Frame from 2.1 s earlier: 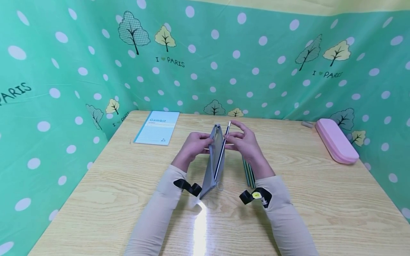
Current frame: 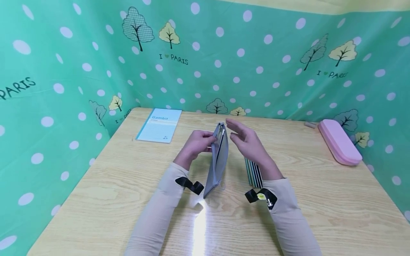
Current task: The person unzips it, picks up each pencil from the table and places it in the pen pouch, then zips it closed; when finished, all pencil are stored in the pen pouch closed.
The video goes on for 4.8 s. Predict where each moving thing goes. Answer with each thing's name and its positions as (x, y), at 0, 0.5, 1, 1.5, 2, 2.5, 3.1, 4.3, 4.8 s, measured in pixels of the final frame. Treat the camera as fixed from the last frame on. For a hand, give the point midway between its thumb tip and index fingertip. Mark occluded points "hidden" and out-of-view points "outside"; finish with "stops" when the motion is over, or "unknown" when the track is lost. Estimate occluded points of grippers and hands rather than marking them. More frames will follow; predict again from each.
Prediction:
light blue pencil: hidden (259, 164) (259, 164) (259, 164) (259, 164) (260, 165) (261, 163) (250, 153) (241, 150)
right hand: (228, 127) (252, 127) (262, 142) (261, 147) (258, 151) (256, 154) (259, 149) (255, 135) (247, 131)

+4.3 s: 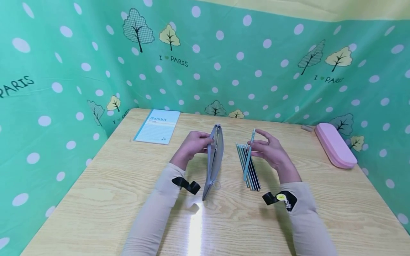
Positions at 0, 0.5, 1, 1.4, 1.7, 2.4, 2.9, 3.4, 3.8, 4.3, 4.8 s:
light blue pencil: (249, 155) (239, 151) (234, 149) (230, 148) (222, 148) (220, 149) (219, 151) hidden hidden hidden hidden
right hand: (253, 137) (245, 133) (240, 130) (236, 129) (227, 127) (224, 128) (223, 130) (235, 128) (243, 134) (251, 142) (252, 148)

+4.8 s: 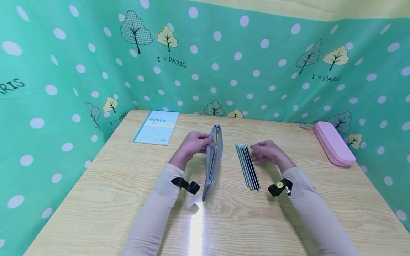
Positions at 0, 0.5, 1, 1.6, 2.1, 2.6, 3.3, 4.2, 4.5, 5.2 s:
black and silver striped pencil: (254, 167) (254, 167) (254, 167) (256, 164) (251, 157) (248, 155) (248, 154) (238, 152) (236, 151) (227, 149)
right hand: (251, 148) (249, 151) (250, 155) (253, 150) (253, 139) (252, 137) (251, 136) (243, 132) (241, 131) (230, 128)

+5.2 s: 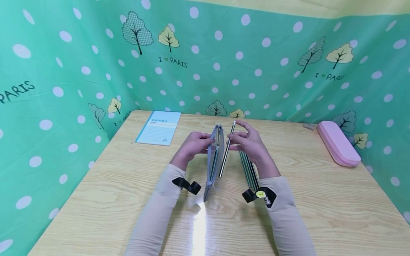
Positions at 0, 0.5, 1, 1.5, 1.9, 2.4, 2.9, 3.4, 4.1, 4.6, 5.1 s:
black and silver striped pencil: (227, 149) (222, 151) (220, 150) (219, 151) (217, 152) hidden hidden hidden hidden hidden hidden
right hand: (231, 128) (226, 129) (225, 128) (222, 129) (223, 129) (225, 128) (237, 131) (245, 141) (249, 150) (249, 155) (250, 156)

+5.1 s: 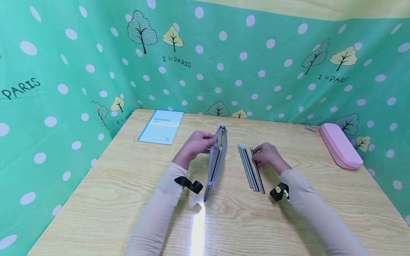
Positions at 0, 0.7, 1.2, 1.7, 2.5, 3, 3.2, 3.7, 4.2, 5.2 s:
dark blue pencil: (258, 170) (252, 161) (251, 159) (248, 158) (232, 149) (225, 148) (225, 148) (221, 151) (221, 152) hidden
right hand: (252, 157) (253, 142) (253, 141) (251, 136) (237, 125) (231, 125) (232, 125) (225, 129) (223, 131) (237, 131)

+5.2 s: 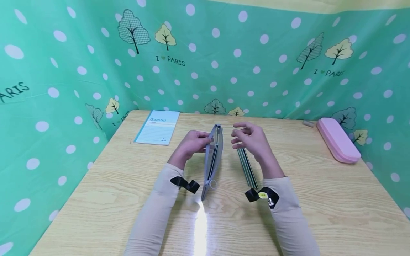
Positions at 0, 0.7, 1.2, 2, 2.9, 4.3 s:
black and silver striped pencil: (250, 167) (250, 167) (250, 167) (251, 167) (256, 161) (242, 156)
right hand: (232, 129) (248, 145) (247, 148) (247, 153) (251, 145) (241, 133)

